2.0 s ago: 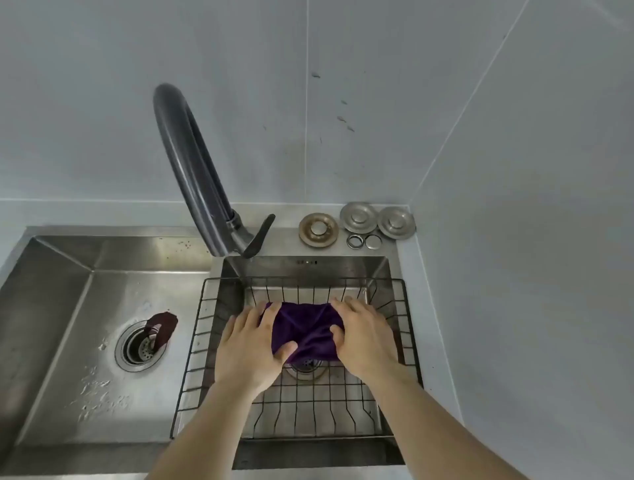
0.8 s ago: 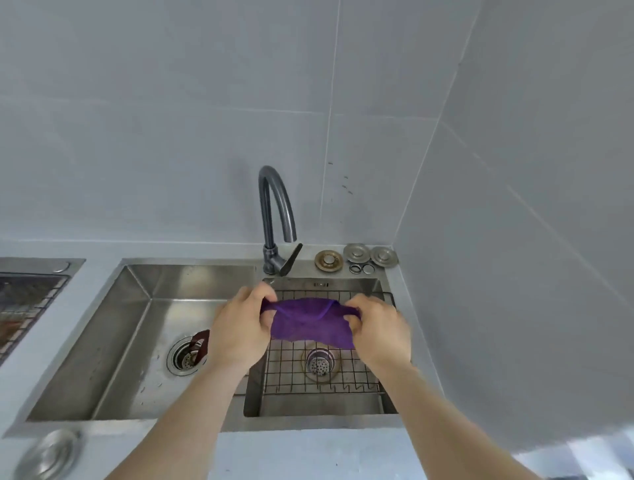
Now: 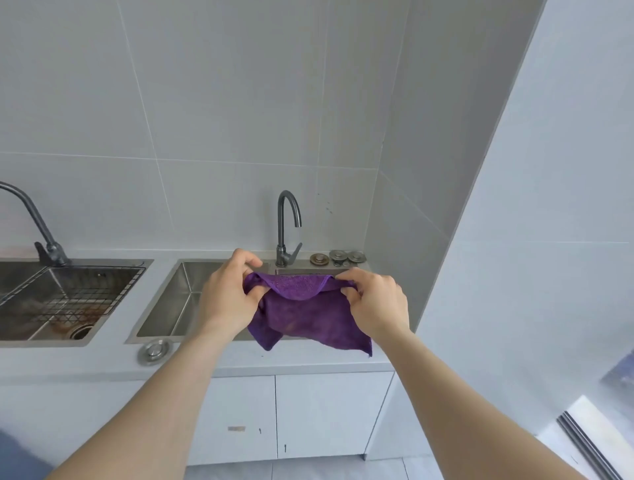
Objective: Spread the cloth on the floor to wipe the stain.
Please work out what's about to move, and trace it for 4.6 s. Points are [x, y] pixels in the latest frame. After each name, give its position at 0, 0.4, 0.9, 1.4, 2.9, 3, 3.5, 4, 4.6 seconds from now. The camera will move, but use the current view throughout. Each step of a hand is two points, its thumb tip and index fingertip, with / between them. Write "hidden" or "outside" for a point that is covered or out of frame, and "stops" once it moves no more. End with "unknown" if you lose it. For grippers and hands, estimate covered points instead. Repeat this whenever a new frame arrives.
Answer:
purple cloth: [307, 311] [364, 365] outside outside outside outside outside outside outside
left hand: [264, 286]/[260, 268] [323, 332]/[316, 318] [329, 461]/[330, 446] outside outside outside outside outside outside
right hand: [348, 286]/[337, 275] [408, 330]/[394, 317] [419, 448]/[405, 441] outside outside outside outside outside outside

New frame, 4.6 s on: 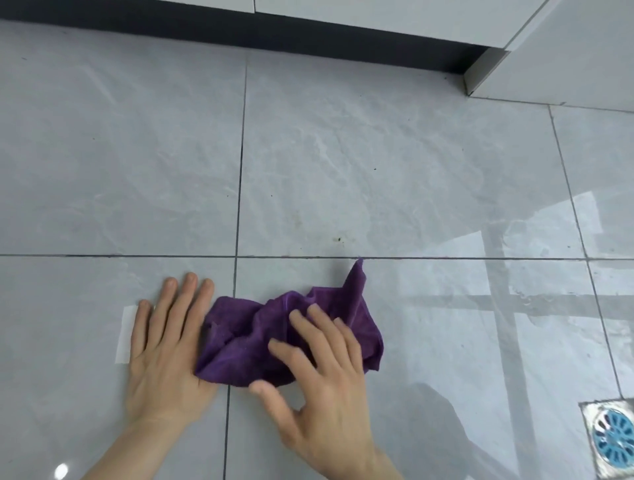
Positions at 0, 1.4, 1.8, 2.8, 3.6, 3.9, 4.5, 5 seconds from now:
purple cloth: [292, 335] [337, 371] [331, 376] [289, 306] [433, 214] [331, 209] [280, 363] [314, 403]
left hand: [222, 340]/[202, 288] [218, 333]/[195, 284] [220, 332]/[195, 284] [231, 315]/[212, 270] [217, 329]/[194, 282] [217, 329]/[193, 283] [215, 329]/[194, 282] [284, 388]/[278, 330]
right hand: [252, 379]/[270, 345] [298, 380]/[307, 335] [322, 391]/[322, 357] [270, 316]/[278, 276] [443, 205]/[464, 189] [321, 215]/[331, 187] [277, 376]/[269, 339] [343, 381]/[358, 328]

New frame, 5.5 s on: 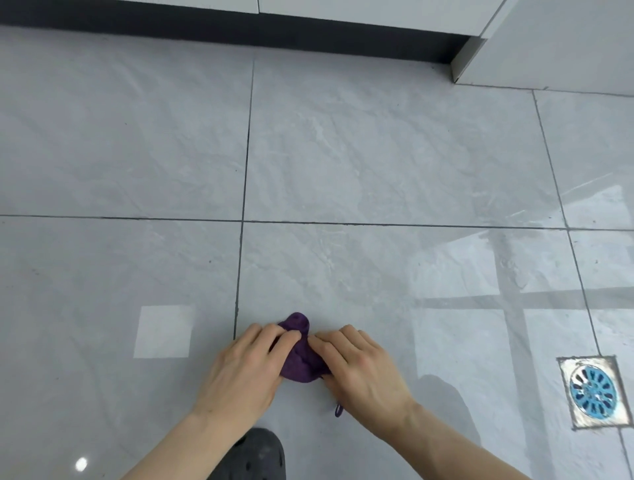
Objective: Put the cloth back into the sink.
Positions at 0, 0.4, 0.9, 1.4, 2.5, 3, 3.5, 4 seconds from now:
purple cloth: [301, 353] [321, 366] hidden hidden hidden hidden hidden hidden
left hand: [265, 396]/[290, 345] [284, 383]/[302, 351] unknown
right hand: [331, 365]/[312, 341] [362, 389]/[357, 375] unknown

